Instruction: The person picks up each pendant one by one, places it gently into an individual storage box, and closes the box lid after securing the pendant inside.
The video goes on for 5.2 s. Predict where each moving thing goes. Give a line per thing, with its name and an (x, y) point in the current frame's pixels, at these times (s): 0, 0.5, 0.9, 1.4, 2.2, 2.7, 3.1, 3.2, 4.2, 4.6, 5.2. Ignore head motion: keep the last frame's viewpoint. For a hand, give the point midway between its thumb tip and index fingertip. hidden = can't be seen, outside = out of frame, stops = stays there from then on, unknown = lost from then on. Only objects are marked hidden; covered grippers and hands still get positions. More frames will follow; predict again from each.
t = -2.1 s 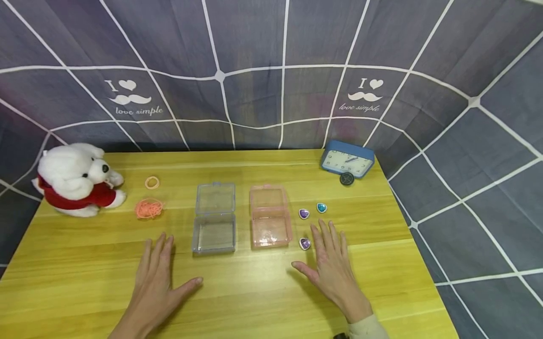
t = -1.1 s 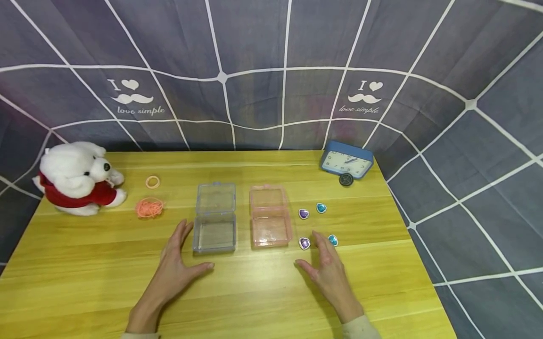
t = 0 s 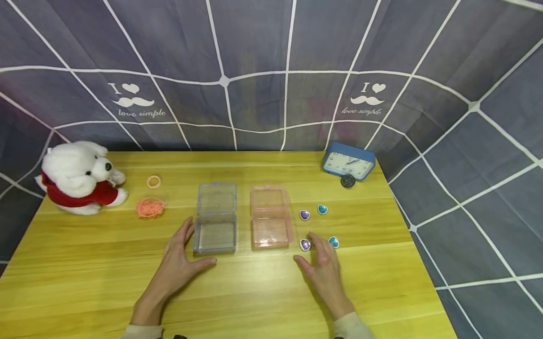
purple heart pendant: (305, 245) (305, 245) (305, 245) (305, 245) (304, 244) (306, 243) (309, 240) (308, 238) (303, 229) (291, 224) (279, 222)
right hand: (297, 246) (297, 245) (298, 245) (299, 245) (299, 245) (300, 244) (304, 241) (304, 240) (297, 230) (287, 225) (274, 224)

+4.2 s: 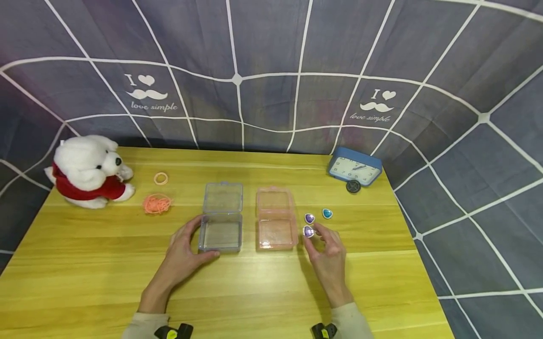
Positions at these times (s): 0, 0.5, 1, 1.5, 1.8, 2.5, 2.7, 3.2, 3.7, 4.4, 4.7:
purple heart pendant: (309, 232) (298, 226) (285, 224) (273, 220) (266, 219) (247, 217) (242, 217) (230, 216) (220, 220) (216, 223) (214, 224)
right hand: (303, 232) (293, 227) (281, 225) (268, 221) (260, 220) (242, 218) (237, 218) (225, 218) (215, 221) (210, 224) (209, 226)

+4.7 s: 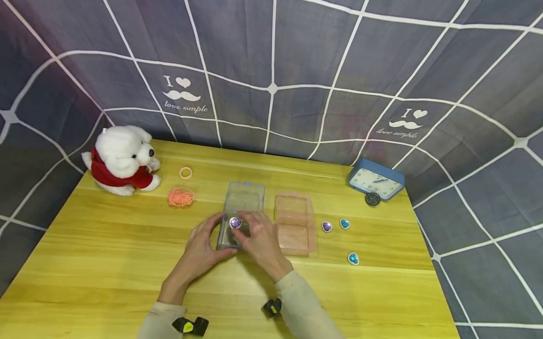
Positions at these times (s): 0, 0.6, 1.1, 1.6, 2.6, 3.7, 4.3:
purple heart pendant: (235, 222) (231, 225) (231, 226) (230, 227) (231, 233) stops
right hand: (230, 224) (227, 225) (225, 226) (225, 226) (226, 227) (260, 214) (288, 214)

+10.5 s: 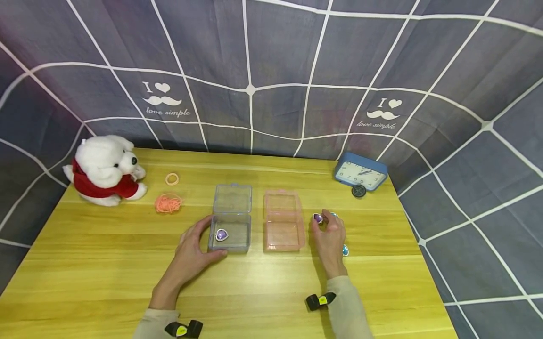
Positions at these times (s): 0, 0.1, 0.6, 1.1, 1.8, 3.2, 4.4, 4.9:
purple heart pendant: (318, 218) (318, 217) (318, 215) (317, 213) (311, 211) (288, 212) (277, 214) (271, 215)
right hand: (312, 215) (312, 215) (313, 213) (312, 210) (306, 209) (282, 211) (271, 213) (265, 214)

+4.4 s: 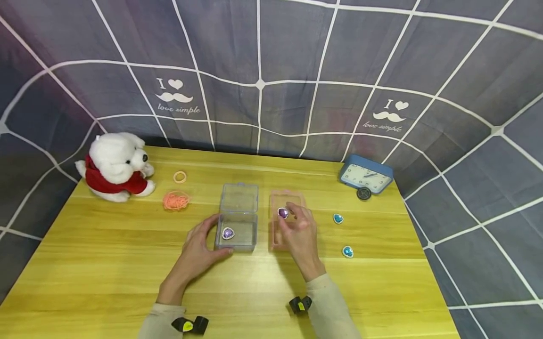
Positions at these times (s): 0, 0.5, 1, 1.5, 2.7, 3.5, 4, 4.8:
purple heart pendant: (283, 213) (277, 214) (269, 215) (260, 217) (245, 223) (242, 225) (242, 226) (245, 230)
right hand: (278, 212) (271, 213) (262, 215) (255, 216) (238, 222) (236, 225) stops

